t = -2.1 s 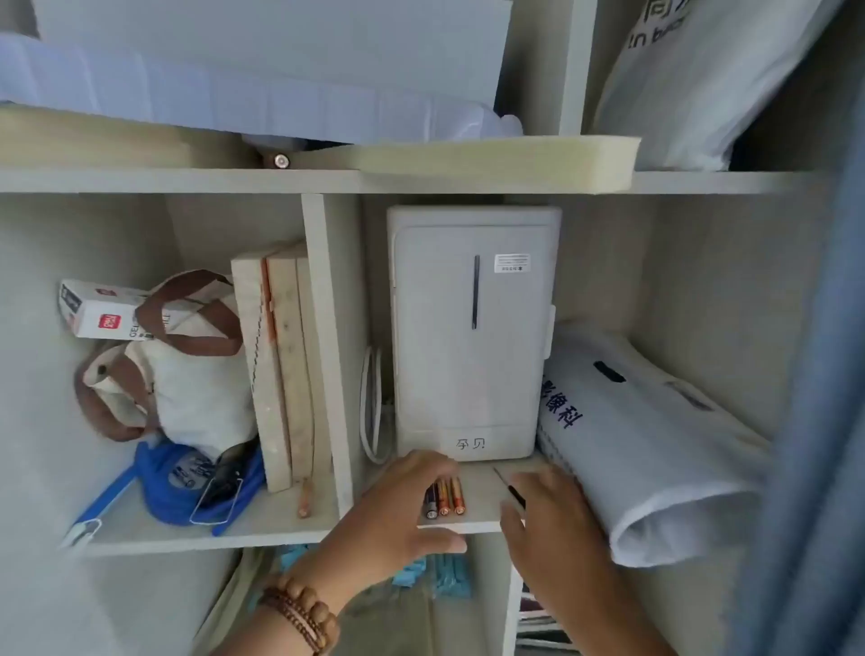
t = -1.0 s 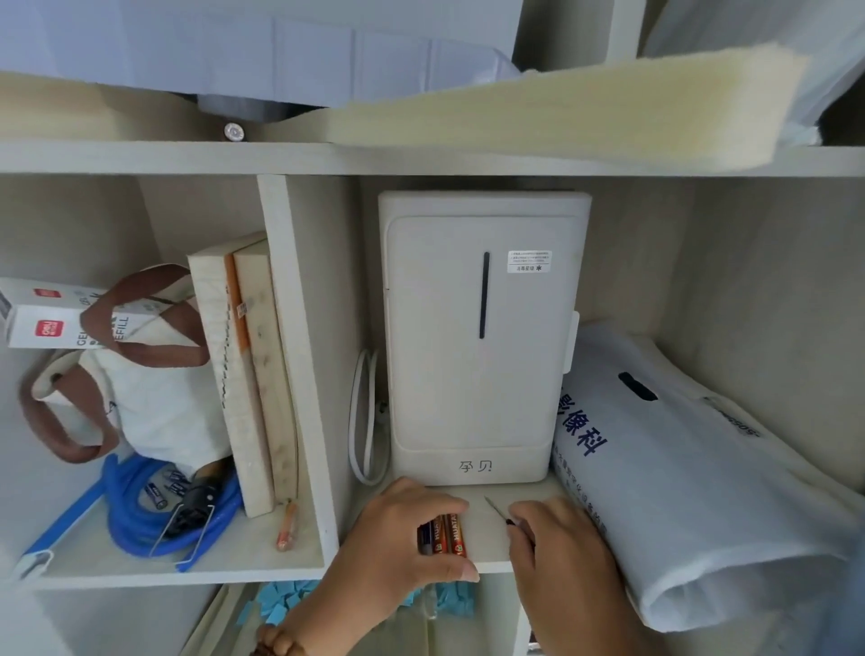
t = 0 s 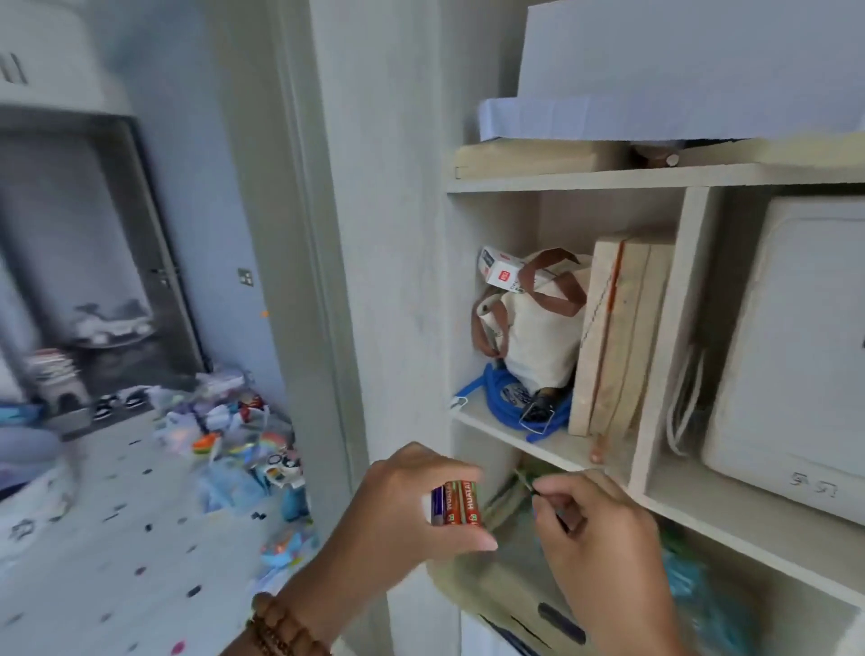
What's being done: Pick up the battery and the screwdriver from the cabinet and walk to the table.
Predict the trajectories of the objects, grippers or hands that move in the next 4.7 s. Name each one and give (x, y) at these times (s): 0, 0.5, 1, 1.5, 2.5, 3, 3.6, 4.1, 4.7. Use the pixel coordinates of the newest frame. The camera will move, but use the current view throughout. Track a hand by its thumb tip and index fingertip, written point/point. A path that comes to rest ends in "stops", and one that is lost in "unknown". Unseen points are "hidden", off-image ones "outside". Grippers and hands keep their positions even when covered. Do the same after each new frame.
bunch of three batteries (one blue, two orange): (454, 503) outside outside outside outside outside outside outside outside
small black screwdriver: (539, 498) (127, 497) outside outside outside outside outside outside outside
left hand: (499, 548)/(485, 473) (32, 565)/(32, 505) outside outside outside outside outside outside outside
right hand: (540, 519)/(534, 504) (131, 508)/(110, 504) outside outside outside outside outside outside outside

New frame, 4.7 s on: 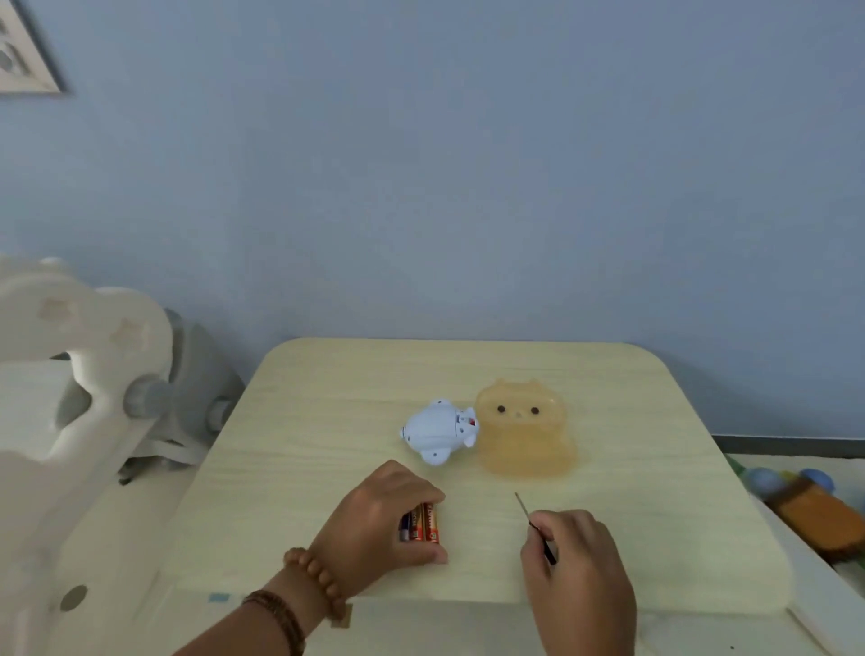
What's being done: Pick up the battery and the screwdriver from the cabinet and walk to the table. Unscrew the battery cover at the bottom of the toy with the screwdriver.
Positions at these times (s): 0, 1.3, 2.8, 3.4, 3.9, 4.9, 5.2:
small black screwdriver: (538, 532) (544, 516) (598, 521) (600, 529) (593, 522) (575, 524) (563, 527)
pale blue animal toy: (439, 431) (439, 431) (512, 510) (527, 538) stops
pale blue battery cover: (435, 430) (435, 430) (503, 507) (521, 537) stops
left hand: (455, 561)/(443, 505) (440, 558)/(441, 508) (532, 544)/(528, 470) (554, 578)/(547, 502) (558, 580)/(548, 501) (555, 580)/(546, 502) (553, 579)/(542, 525)
right hand: (543, 533)/(536, 534) (544, 522)/(538, 526) (592, 527)/(593, 530) (613, 516)/(598, 532) (592, 517)/(592, 531) (576, 514)/(577, 518) (534, 512)/(575, 512)

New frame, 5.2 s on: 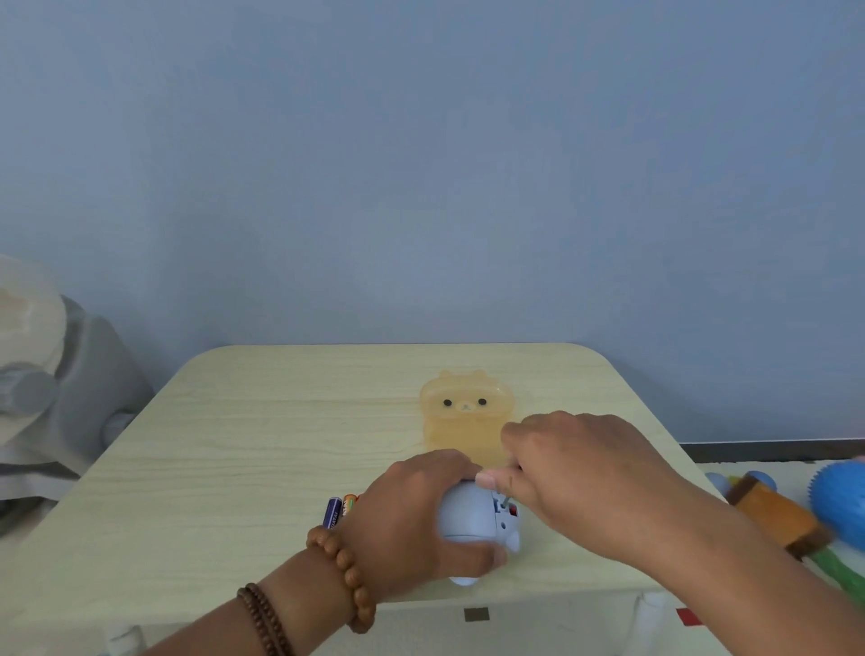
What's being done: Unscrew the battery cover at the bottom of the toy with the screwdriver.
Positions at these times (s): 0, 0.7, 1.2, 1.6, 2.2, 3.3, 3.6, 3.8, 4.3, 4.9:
small black screwdriver: (511, 484) (512, 486) (522, 477) (515, 489) (524, 478) (590, 492) (589, 493) (586, 492) (590, 485) (590, 485)
pale blue battery cover: (466, 513) (465, 512) (465, 511) (467, 513) (466, 513) (460, 513) (461, 513) (462, 513) (469, 512) (478, 498)
left hand: (504, 553)/(490, 495) (504, 555)/(491, 480) (507, 553)/(491, 475) (508, 554)/(492, 476) (509, 551)/(492, 474) (504, 549)/(487, 468) (507, 550)/(487, 468) (505, 550)/(488, 468) (514, 555)/(499, 473) (520, 510)/(503, 459)
right hand: (478, 468)/(523, 470) (508, 465)/(525, 465) (510, 468)/(536, 483) (504, 469)/(541, 483) (497, 478)/(520, 478) (572, 486)/(595, 508) (570, 480)/(593, 498) (569, 477)/(594, 494) (491, 579)/(480, 462) (489, 574)/(487, 499)

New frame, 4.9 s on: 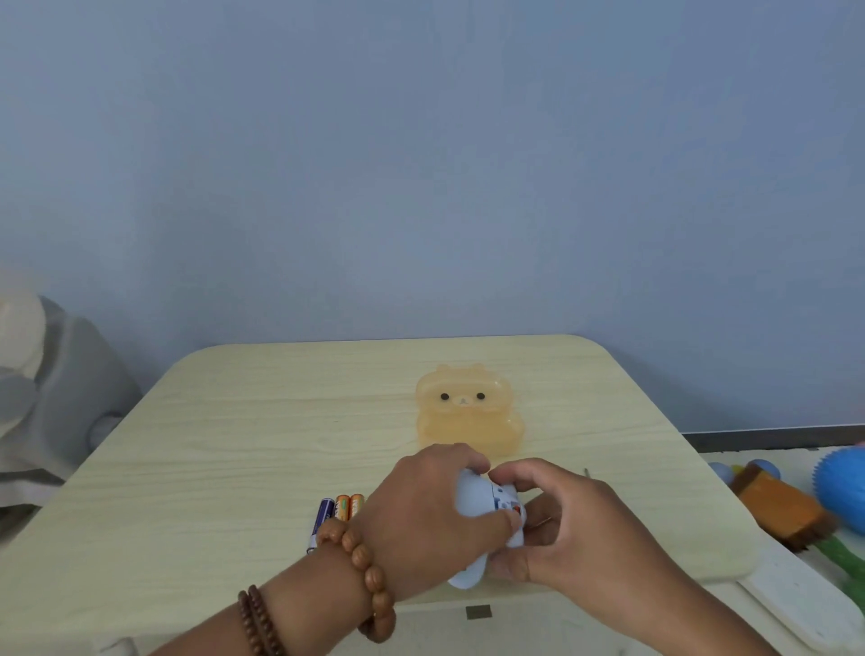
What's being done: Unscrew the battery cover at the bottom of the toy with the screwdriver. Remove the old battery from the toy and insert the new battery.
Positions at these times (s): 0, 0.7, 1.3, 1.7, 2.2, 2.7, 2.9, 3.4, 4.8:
pale blue animal toy: (480, 518) (502, 508) (489, 526) (485, 536) (467, 522) (468, 521) (469, 522) (486, 537) (485, 534)
pale blue battery cover: (473, 496) (483, 499) (493, 501) (486, 498) (308, 441) (278, 513) (266, 511) stops
left hand: (518, 507)/(500, 455) (521, 489)/(493, 464) (522, 493)/(495, 471) (523, 515)/(501, 452) (343, 421)/(289, 430) (322, 463)/(261, 471) (335, 419)/(266, 429) (497, 472)/(476, 455) (501, 495)/(497, 472)
right hand: (487, 575)/(483, 497) (498, 578)/(480, 504) stops

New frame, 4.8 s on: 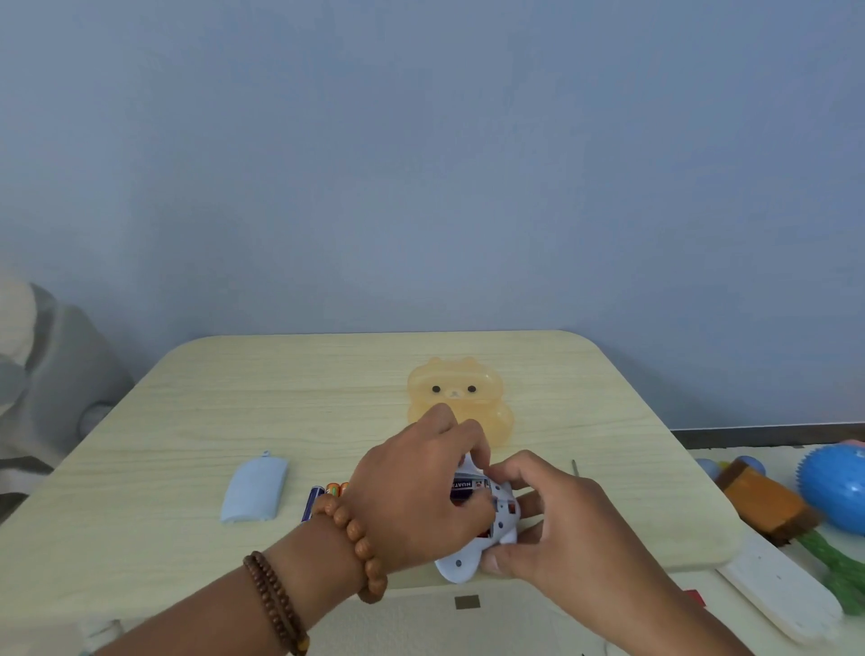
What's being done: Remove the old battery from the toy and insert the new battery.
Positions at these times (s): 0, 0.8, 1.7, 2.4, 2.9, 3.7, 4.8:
pale blue animal toy: (472, 521) (457, 510) (457, 508) (461, 510) (455, 510) (446, 504) (447, 501)
dark blue battery: (466, 484) (435, 403) (431, 426) stops
left hand: (488, 483)/(485, 460) (451, 427)/(451, 380) (439, 446)/(439, 414) (472, 583)/(479, 447) (479, 571)/(470, 460) (475, 568)/(474, 463) (478, 570)/(485, 470)
right hand: (485, 564)/(480, 494) (489, 563)/(481, 491) (486, 563)/(483, 490) (482, 562)/(482, 491) (449, 491)/(457, 451) (435, 477)/(464, 451) (419, 482)/(466, 452)

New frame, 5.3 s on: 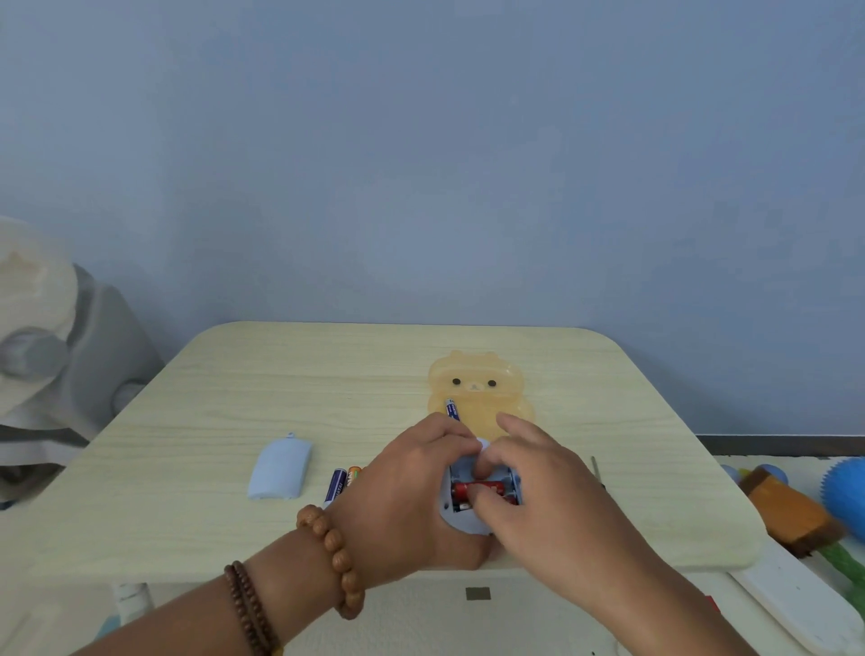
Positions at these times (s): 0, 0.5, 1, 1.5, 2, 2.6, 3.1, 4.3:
pale blue animal toy: (477, 494) (484, 490) (484, 489) (484, 487) (485, 488) (492, 495) (499, 500) (495, 508)
red battery: (478, 490) (513, 415) (482, 395) (467, 410) stops
left hand: (502, 547)/(503, 462) (504, 547)/(489, 438) (503, 546)/(489, 434) (503, 544)/(490, 431) (503, 544)/(493, 437) (507, 486)/(496, 437) (526, 501)/(492, 442) (507, 472)/(486, 456)
right hand: (470, 483)/(470, 473) (515, 417)/(518, 405) (465, 422)/(469, 378) (456, 424)/(457, 383) (512, 564)/(503, 453) (508, 536)/(509, 470) (500, 543)/(501, 476) (500, 543)/(499, 474)

